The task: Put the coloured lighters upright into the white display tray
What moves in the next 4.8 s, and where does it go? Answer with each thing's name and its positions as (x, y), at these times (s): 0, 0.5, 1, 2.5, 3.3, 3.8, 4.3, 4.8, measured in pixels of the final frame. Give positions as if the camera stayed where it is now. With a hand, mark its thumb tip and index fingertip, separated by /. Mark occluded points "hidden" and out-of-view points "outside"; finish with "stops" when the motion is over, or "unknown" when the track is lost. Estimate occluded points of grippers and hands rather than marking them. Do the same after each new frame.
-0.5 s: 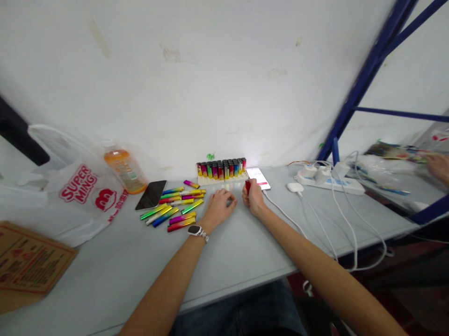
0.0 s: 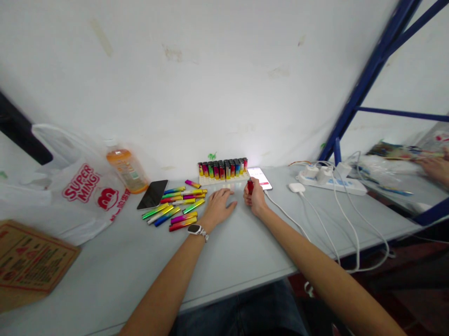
pile of coloured lighters: (177, 206) (177, 206) (177, 206) (177, 206) (171, 213) (177, 218) (222, 207) (230, 200)
red and gold lighter: (250, 188) (247, 181) (247, 168) stops
left hand: (235, 202)/(235, 194) (234, 202)/(234, 195) (234, 202)/(234, 194) (234, 203)/(233, 194) (185, 216)/(166, 201) (190, 224)/(177, 207) (228, 211)/(219, 198) (221, 191)/(223, 191)
right hand: (251, 176)/(249, 191) (241, 177)/(244, 179) (245, 166)/(244, 163) (242, 169)/(242, 160) (157, 196)/(161, 190) (165, 204)/(165, 200) (213, 190)/(211, 189) (237, 184)/(233, 182)

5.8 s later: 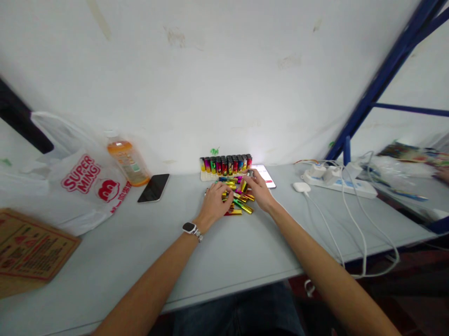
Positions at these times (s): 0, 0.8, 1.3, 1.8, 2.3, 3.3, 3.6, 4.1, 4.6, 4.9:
orange-gold lighter: (245, 183) (250, 184) (253, 185) (252, 167) (249, 165) (248, 163) hidden hidden hidden hidden

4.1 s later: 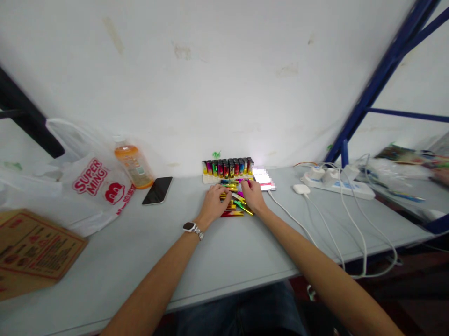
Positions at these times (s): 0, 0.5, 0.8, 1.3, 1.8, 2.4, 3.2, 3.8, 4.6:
pink and gold lighter: (246, 184) (246, 184) (247, 184) (246, 175) (245, 169) stops
right hand: (241, 180)/(245, 191) (243, 179)/(245, 190) (244, 177)/(245, 188) (241, 174)/(242, 174) (246, 168)/(243, 166) (249, 173)/(244, 162) (239, 173)/(241, 174) (240, 180)/(244, 189) (244, 173)/(239, 185)

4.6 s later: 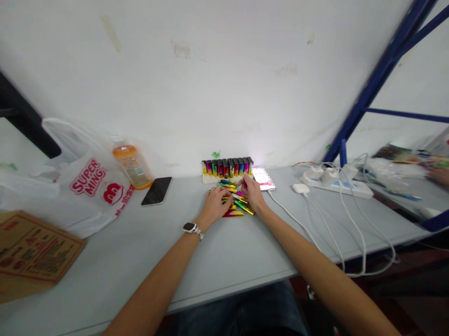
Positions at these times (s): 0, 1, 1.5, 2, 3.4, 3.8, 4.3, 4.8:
purple and gold lighter: (245, 185) (235, 170) (239, 170) hidden hidden hidden hidden hidden
blue metallic lighter: hidden (225, 182) (225, 182) (226, 183) (251, 183) (252, 182) (249, 174) (241, 170)
left hand: (232, 196)/(232, 199) (230, 197)/(230, 200) (229, 196)/(229, 199) (217, 194)/(218, 192) (227, 195)/(226, 193) (227, 195)/(226, 193) (225, 197)/(225, 194) (218, 201)/(223, 195)
right hand: (244, 173)/(240, 185) (233, 167)/(230, 165) (235, 168)/(235, 168) (229, 184)/(231, 184) (258, 167)/(250, 188) (252, 171)/(249, 182) (245, 170)/(246, 168) (240, 168)/(241, 165)

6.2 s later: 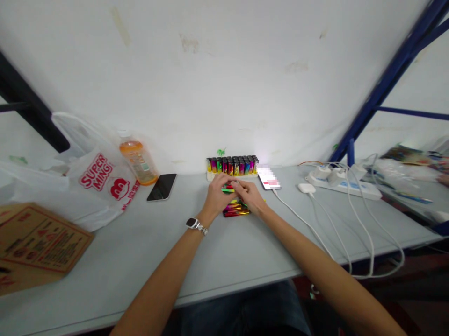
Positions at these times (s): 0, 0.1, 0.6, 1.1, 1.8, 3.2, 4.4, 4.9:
gold metallic lighter: (231, 185) (235, 182) (252, 183) (254, 180) (258, 176) (252, 169) hidden hidden
left hand: (238, 188)/(238, 180) (237, 191)/(236, 176) (238, 198)/(235, 191) (237, 198)/(235, 191) (230, 193)/(234, 192) (234, 196)/(228, 195) (237, 192)/(237, 195) (240, 195)/(239, 197)
right hand: (233, 182)/(238, 196) (234, 181)/(243, 195) (245, 177)/(251, 187) (245, 175)/(251, 187) (248, 172)/(251, 174) (253, 168)/(251, 161) unknown

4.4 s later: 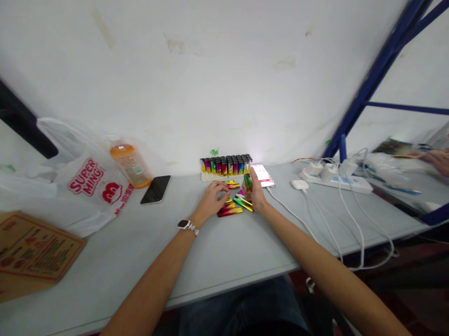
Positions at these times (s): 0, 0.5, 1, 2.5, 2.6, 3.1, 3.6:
pile of coloured lighters: (233, 202) (233, 202) (236, 199) (239, 198) (239, 198) (234, 197) (217, 193)
green and gold lighter: hidden hidden (250, 178) (250, 167) stops
left hand: (229, 192)/(229, 195) (232, 195)/(232, 196) (240, 204)/(238, 196) (243, 207)/(239, 194) (244, 208)/(239, 191) (239, 200)/(235, 185) (216, 193)/(216, 185)

